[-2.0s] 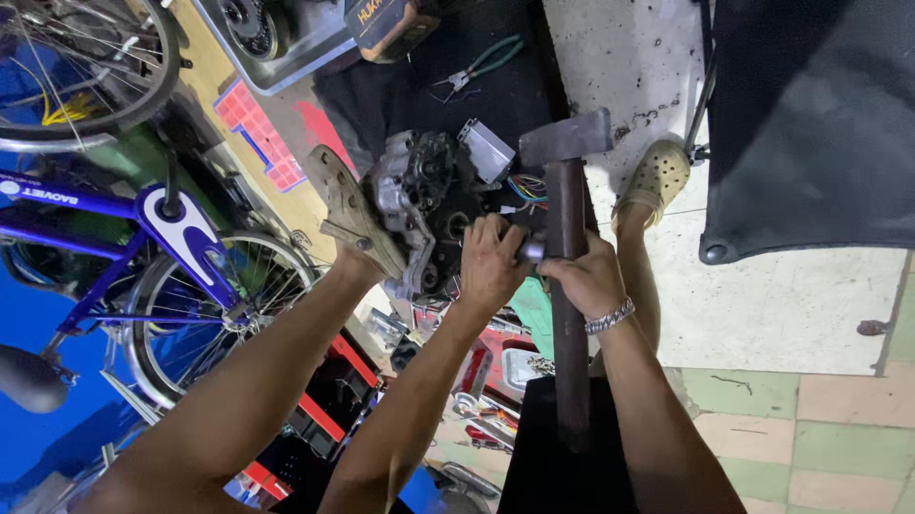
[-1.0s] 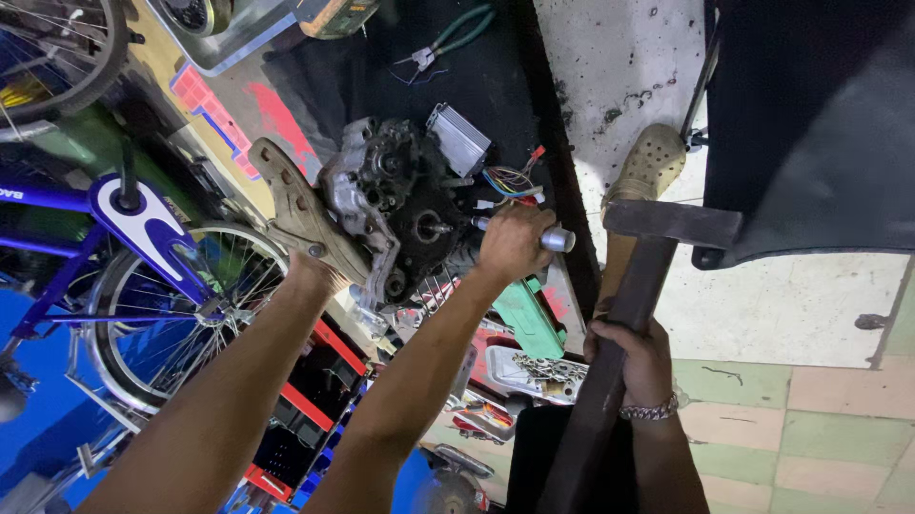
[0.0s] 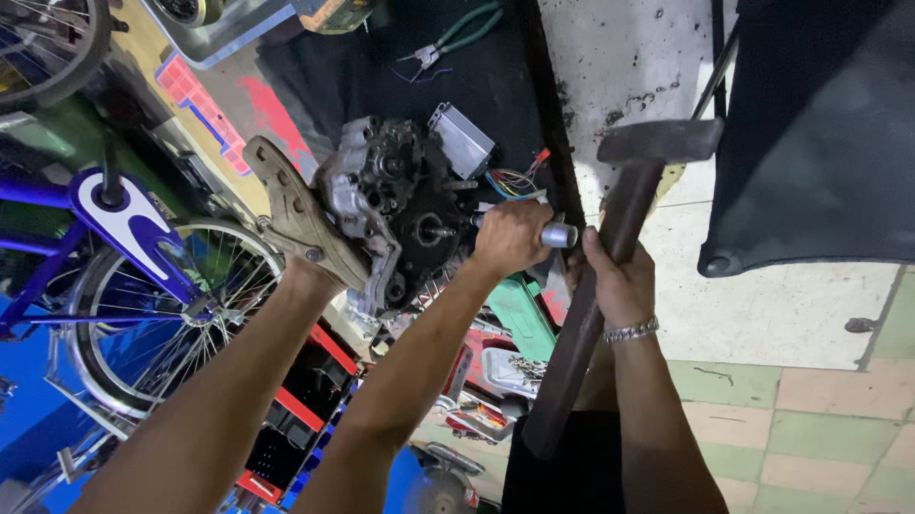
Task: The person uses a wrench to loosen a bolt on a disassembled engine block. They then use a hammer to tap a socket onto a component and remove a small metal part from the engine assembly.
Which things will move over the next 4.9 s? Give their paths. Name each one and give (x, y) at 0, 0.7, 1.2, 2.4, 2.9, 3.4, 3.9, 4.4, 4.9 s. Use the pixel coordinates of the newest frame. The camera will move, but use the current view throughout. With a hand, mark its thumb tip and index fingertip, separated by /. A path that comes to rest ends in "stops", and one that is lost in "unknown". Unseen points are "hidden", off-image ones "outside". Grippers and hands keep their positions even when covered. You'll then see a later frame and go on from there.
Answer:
sledgehammer with dark handle: (606, 264) (614, 292) (604, 327) (593, 237) (592, 228) (624, 319) outside (483, 334) outside
silver impact driver: (532, 230) (525, 221) (527, 204) (529, 207) (524, 208) (533, 220) (550, 249) (491, 167) (502, 47)
left hand: (546, 237)/(544, 222) (545, 229)/(543, 212) (547, 217)/(547, 201) (542, 217)/(542, 184) (539, 223)/(549, 194) (548, 231)/(558, 207) (579, 248)/(579, 234) (505, 179)/(499, 162) (506, 69)/(501, 62)
right hand: (586, 234)/(587, 244) (577, 268)/(583, 254) (570, 326)/(573, 329) (565, 197)/(574, 210) (562, 225)/(575, 219) (590, 266)/(600, 257) (633, 420)/(653, 353) (606, 263)/(651, 236) outside

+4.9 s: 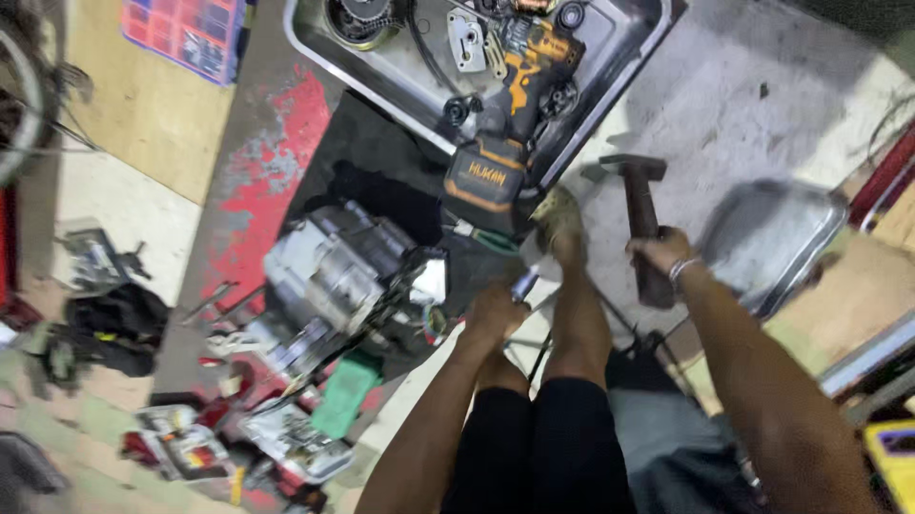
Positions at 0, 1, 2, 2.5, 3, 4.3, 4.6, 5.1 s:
sledgehammer with dark handle: (645, 221) (578, 270) stops
silver impact driver: (520, 288) (487, 366) (446, 301) (445, 298) (456, 306) (490, 300) (503, 248) (468, 172)
silver finned module with coloured wires: (429, 280) (429, 280) (463, 270) (458, 261) (459, 254) (444, 250) stops
long thin driver bit: hidden (458, 447) hidden hidden hidden (413, 369) (417, 378) (461, 353)
black folding chair: (665, 435) (564, 350) (569, 291) stops
left hand: (525, 307)/(507, 287) (498, 365)/(490, 358) (456, 294)/(456, 295) (458, 292)/(461, 295) (475, 305)/(465, 309) (391, 381)/(392, 365) (418, 379)/(406, 357) (457, 351)/(462, 340)
right hand: (624, 248)/(635, 246) (589, 368)/(584, 353) (471, 295)/(467, 251) (465, 288)/(464, 254) (478, 258)/(470, 230) (506, 319)/(506, 313) (505, 268)/(512, 262) (487, 193)/(484, 171)

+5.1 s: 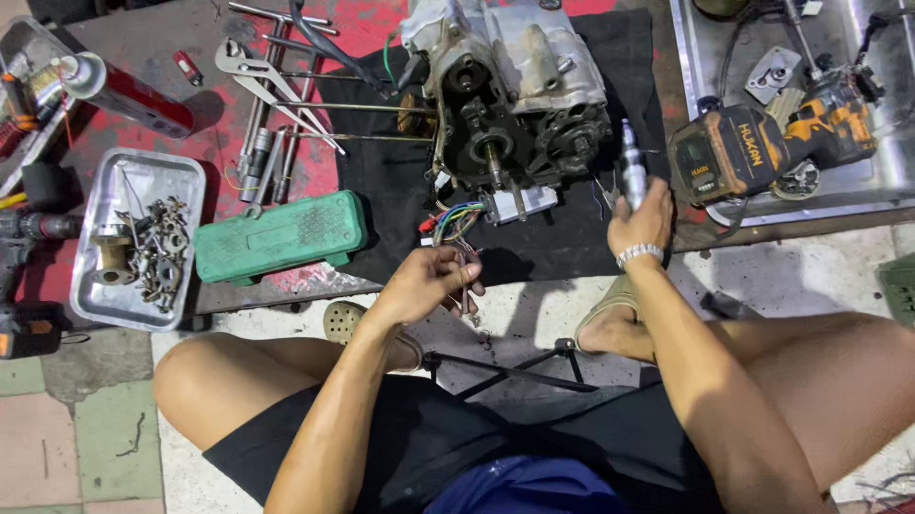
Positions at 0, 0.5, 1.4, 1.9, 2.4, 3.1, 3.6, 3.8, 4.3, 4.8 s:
silver impact driver: (632, 171) (597, 179) stops
long thin driver bit: (463, 278) (471, 231) (467, 195) (467, 201) (464, 197) (467, 195) (465, 196) stops
left hand: (473, 268)/(477, 270) (482, 202)/(470, 216) (476, 187)/(464, 203) (471, 186)/(465, 203) (472, 191)/(471, 208) (472, 191)/(471, 206) (470, 190)/(471, 204) (461, 190)/(472, 202) stops
right hand: (620, 204)/(648, 184) (485, 231)/(482, 244) (474, 213)/(466, 232) (466, 211)/(469, 224) (466, 217)/(466, 226) (472, 210)/(464, 228) (475, 208)/(466, 227) (471, 212)/(459, 230) (472, 212)/(459, 227) (470, 218)/(458, 234)

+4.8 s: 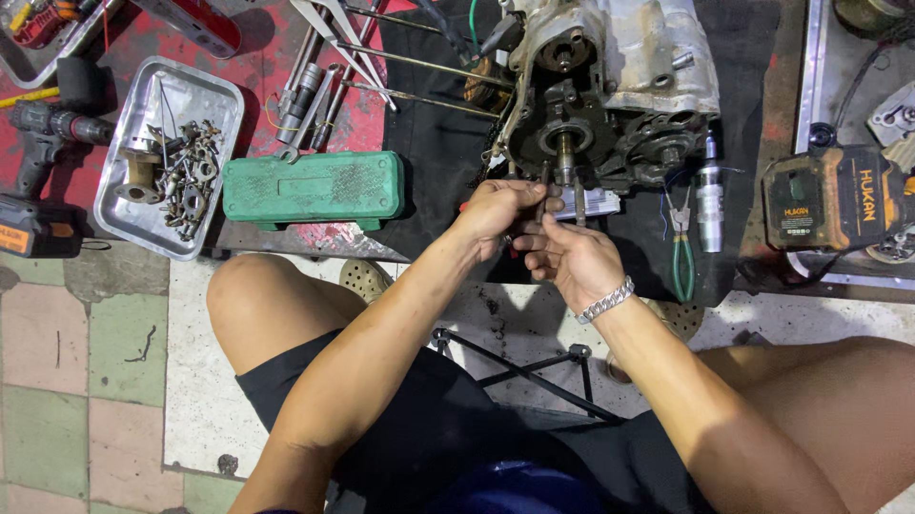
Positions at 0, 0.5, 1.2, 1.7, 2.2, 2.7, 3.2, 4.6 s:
long thin driver bit: (543, 190) (541, 207) (540, 225) (602, 213) (587, 163) (580, 154) (571, 153) (577, 145)
left hand: (542, 185)/(554, 193) (539, 171)/(543, 184) (522, 188)/(531, 198) (533, 234)/(525, 218) (542, 201)/(539, 201) (581, 138)/(572, 159) (576, 131)/(568, 162) (575, 133)/(578, 154)
right hand: (551, 215)/(532, 230) (541, 221)/(540, 230) (540, 239)/(540, 251) (596, 237)/(585, 245) (595, 189)/(583, 198) (588, 166)/(572, 173) (581, 166)/(573, 181) (586, 165)/(562, 187)

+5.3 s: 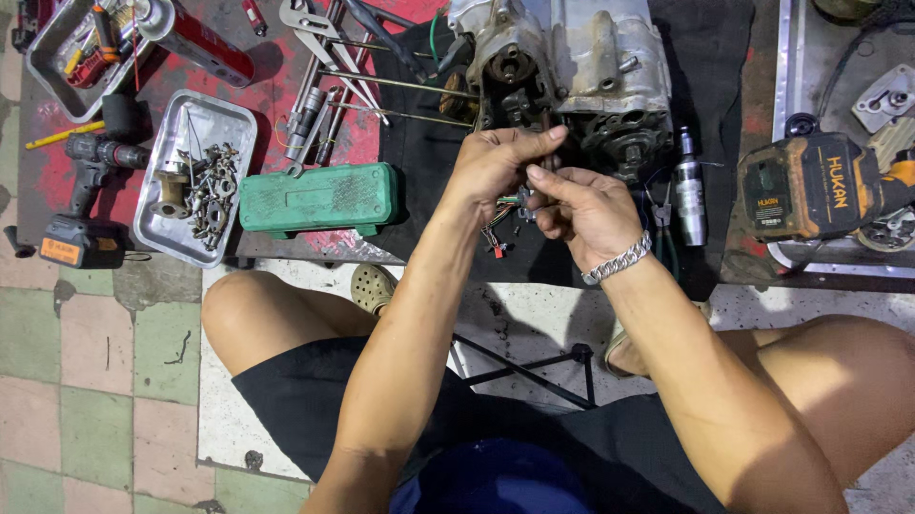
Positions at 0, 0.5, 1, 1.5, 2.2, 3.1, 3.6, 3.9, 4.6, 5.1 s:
long thin driver bit: (548, 143) (549, 147) (548, 150) (545, 146) (590, 279) (525, 269) (580, 270) (588, 270) (589, 268) (622, 246)
dark timing chain: hidden hidden hidden hidden hidden hidden hidden (484, 159) (459, 124) hidden
left hand: (552, 129)/(549, 149) (551, 129)/(547, 150) (544, 129)/(550, 148) (539, 107)/(549, 116) (525, 226)/(518, 208) (214, 185)/(194, 188) (424, 211)/(415, 196) (493, 171)/(479, 159) (437, 138)/(423, 119) (460, 177)/(442, 154)
right hand: (544, 167)/(533, 183) (547, 165)/(537, 186) (549, 168)/(532, 191) (539, 171)/(552, 186) (586, 300)/(604, 302) (542, 278)/(553, 291) (598, 276)/(606, 270) (607, 276)/(615, 271) (607, 272)/(614, 265) (639, 251)/(642, 254)

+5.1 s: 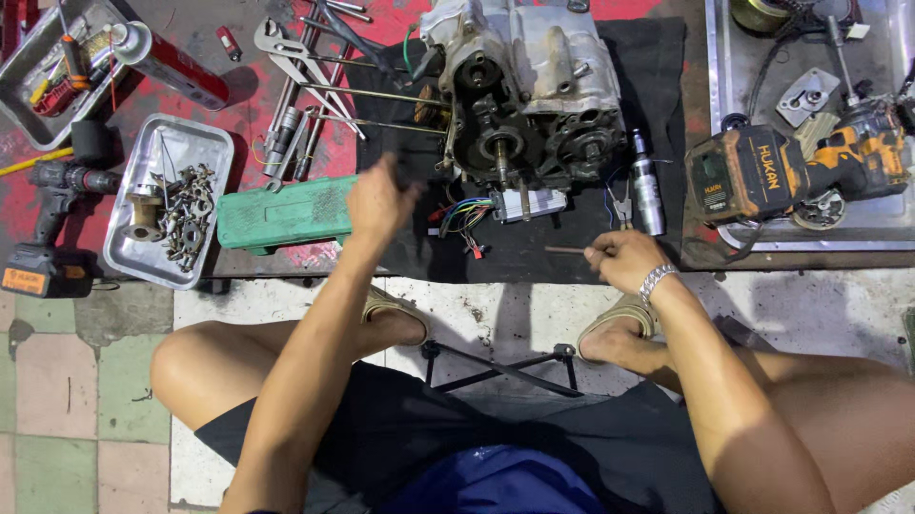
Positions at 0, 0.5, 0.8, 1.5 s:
long thin driver bit: (570, 250) (498, 281) (441, 266) (462, 266)
left hand: (422, 188)/(406, 168) (481, 296)/(480, 275) (443, 263)/(446, 262) (464, 265)/(466, 247)
right hand: (584, 253)/(588, 256) (506, 280)/(505, 281) (488, 280)/(491, 275) (640, 214)/(669, 196)

